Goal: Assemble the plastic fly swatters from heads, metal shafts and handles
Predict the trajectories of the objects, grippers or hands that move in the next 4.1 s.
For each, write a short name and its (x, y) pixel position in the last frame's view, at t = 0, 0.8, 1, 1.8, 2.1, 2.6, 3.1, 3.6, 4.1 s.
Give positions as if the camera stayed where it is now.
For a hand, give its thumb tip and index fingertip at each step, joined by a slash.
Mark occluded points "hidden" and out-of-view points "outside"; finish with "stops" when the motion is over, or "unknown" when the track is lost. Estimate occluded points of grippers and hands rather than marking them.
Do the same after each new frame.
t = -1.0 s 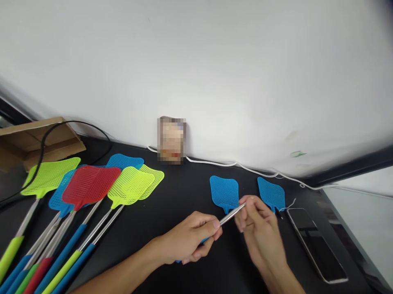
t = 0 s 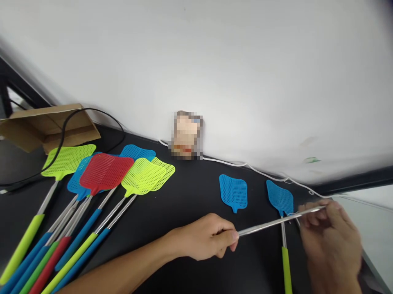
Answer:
blue mesh swatter head: (233, 192) (233, 192) (234, 191) (210, 178) (202, 178) (251, 175) (261, 184) (260, 187) (253, 191)
metal shaft with blue handle: (243, 233) (219, 220) (211, 215) (209, 221) (203, 220) (207, 230) (205, 237) (203, 240) (199, 242)
left hand: (242, 235)/(233, 252) (228, 206)/(233, 218) (220, 197)/(226, 203) (220, 198)/(223, 207) (213, 194)/(216, 204) (223, 208)/(231, 208) (230, 210)/(233, 221) (231, 211)/(234, 227) (230, 210)/(229, 230)
right hand: (311, 200)/(310, 207) (251, 196)/(247, 196) (226, 197)/(246, 183) (227, 189)/(230, 179) (213, 190)/(211, 169) (252, 185)/(251, 190) (255, 197)/(248, 205) (253, 201)/(246, 212) (243, 208)/(244, 225)

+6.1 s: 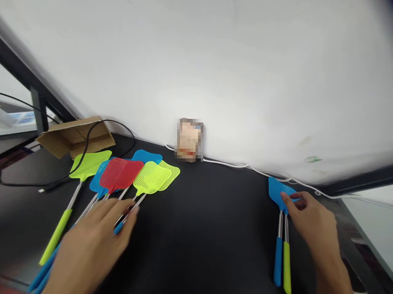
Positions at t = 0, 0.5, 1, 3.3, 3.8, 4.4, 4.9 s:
lime green mesh swatter head: (152, 178) (161, 183) (198, 177) (235, 176) (237, 186) (246, 182) (241, 175)
telescopic metal shaft: (131, 203) (128, 214) (173, 225) (229, 213) (239, 244) (220, 240) (218, 231)
lime green handle grip: (105, 237) (111, 232) hidden hidden hidden (266, 227) (250, 198)
left hand: (139, 216)/(138, 209) (127, 219)/(119, 223) (182, 239)/(184, 232) (238, 206)/(237, 218) (244, 215)/(246, 216) (236, 204)/(238, 212) (235, 199)/(232, 207)
right hand: (283, 194)/(292, 201) (277, 192)/(282, 199) (265, 192)/(267, 198) unknown

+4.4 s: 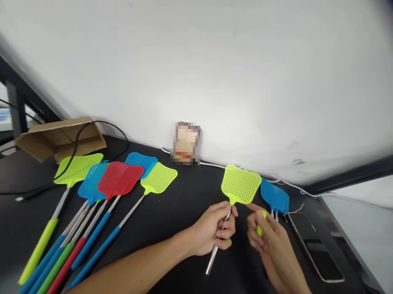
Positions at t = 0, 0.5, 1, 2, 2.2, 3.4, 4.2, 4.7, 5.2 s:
lime green mesh swatter head: (241, 184) (236, 177) (247, 178) (282, 186) (283, 186) (245, 177) (254, 182) (235, 181) (238, 185)
telescopic metal shaft: (219, 241) (217, 232) (218, 231) (222, 245) (223, 245) (220, 239) (220, 245) (208, 237) (223, 235)
lime green handle grip: (261, 225) (245, 199) (252, 195) (233, 214) (235, 214) (258, 199) (260, 198) (251, 205) (247, 205)
left hand: (232, 205)/(234, 213) (231, 201)/(229, 208) (237, 205)/(233, 213) (246, 224)/(241, 234) (246, 225)/(240, 235) (236, 204)/(234, 217) (240, 209)/(238, 223) (226, 200)/(220, 206) (224, 203)/(226, 215)
right hand: (257, 211)/(251, 211) (239, 192)/(242, 202) (246, 193)/(247, 206) (255, 201)/(263, 202) (258, 198)/(264, 201) (249, 190)/(251, 202) (251, 190)/(253, 203) (239, 197)/(242, 209) (238, 197)/(244, 208)

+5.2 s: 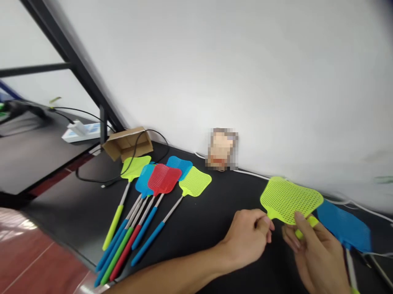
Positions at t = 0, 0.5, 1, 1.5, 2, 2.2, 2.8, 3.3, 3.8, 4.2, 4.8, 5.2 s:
lime green mesh swatter head: (290, 200) (289, 206) (289, 210) (284, 211) (287, 209) stops
telescopic metal shaft: (276, 257) (304, 262) (252, 232) (254, 235) (252, 229) (250, 228) (250, 228) (255, 213) (244, 189) (250, 195) (259, 200) (255, 203)
lime green handle grip: (306, 227) (314, 224) (321, 222) (309, 225) (272, 233) (273, 233) (273, 233) (272, 226) (270, 237) (276, 240) (277, 231) (272, 235)
left hand: (270, 218)/(273, 234) (309, 266)/(302, 275) (260, 202)/(258, 194) (255, 208)/(251, 212) (256, 212)/(246, 223) (255, 208)/(243, 219) (253, 214)/(243, 221) (258, 203)/(253, 214) (238, 178)/(241, 184) (242, 181)/(244, 185) (256, 191)/(261, 197) (249, 187)/(252, 199)

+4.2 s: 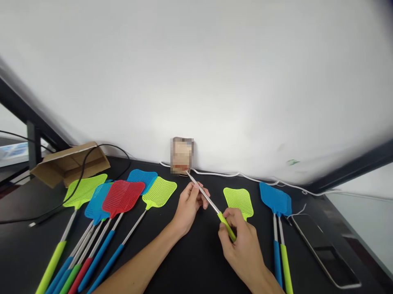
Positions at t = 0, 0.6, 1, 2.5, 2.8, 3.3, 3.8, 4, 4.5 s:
telescopic metal shaft: (204, 194) (212, 196) (210, 200) (224, 218) (249, 218) (229, 218) (219, 222) (220, 221) (218, 211)
lime green handle grip: (228, 228) (228, 220) (225, 224) (202, 248) (200, 254) (204, 249) (200, 252) (202, 249) (206, 244)
left hand: (199, 183)/(202, 187) (210, 190)/(216, 194) (205, 187)/(209, 197) (230, 208)/(229, 224) (239, 225)/(235, 242) (233, 212)/(231, 228) (227, 208)/(227, 225) (228, 208)/(229, 223) (223, 204)/(227, 197)
right hand: (223, 225)/(223, 221) (223, 215)/(220, 214) (221, 221)/(217, 221) (235, 202)/(233, 209) (280, 192)/(280, 196) (246, 199)/(244, 203) (227, 207)/(226, 215) (229, 205)/(226, 211) (254, 194)/(253, 196)

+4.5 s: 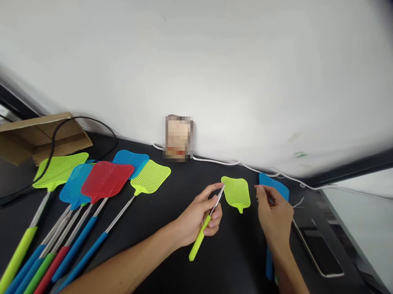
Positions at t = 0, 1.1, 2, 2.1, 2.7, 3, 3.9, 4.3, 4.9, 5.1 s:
lime green mesh swatter head: (236, 193) (259, 175) (256, 175) (257, 176) (257, 178) (250, 177) (253, 190) (252, 191) (235, 173) (250, 180)
telescopic metal shaft: (216, 204) (221, 209) (225, 210) (226, 210) (225, 216) (219, 213) (220, 220) (221, 223) (216, 212) (221, 220)
lime green handle grip: (200, 238) (203, 241) (201, 240) (201, 241) (198, 245) (195, 243) (193, 252) (193, 256) (198, 250) (199, 254)
left hand: (221, 196)/(225, 188) (226, 200)/(232, 209) (231, 206)/(238, 214) (231, 207)/(238, 215) (231, 210)/(239, 224) (227, 206)/(235, 219) (234, 212)/(238, 220) (236, 216)/(234, 232) (223, 201)/(224, 213) (229, 208)/(230, 224)
right hand: (255, 187)/(253, 188) (251, 190)/(251, 195) (254, 189)/(251, 201) (254, 189)/(251, 201) (253, 191)/(250, 203) (249, 195)/(247, 207) (248, 202)/(248, 220) (245, 203)/(243, 216) (243, 194)/(240, 205) (242, 198)/(246, 214)

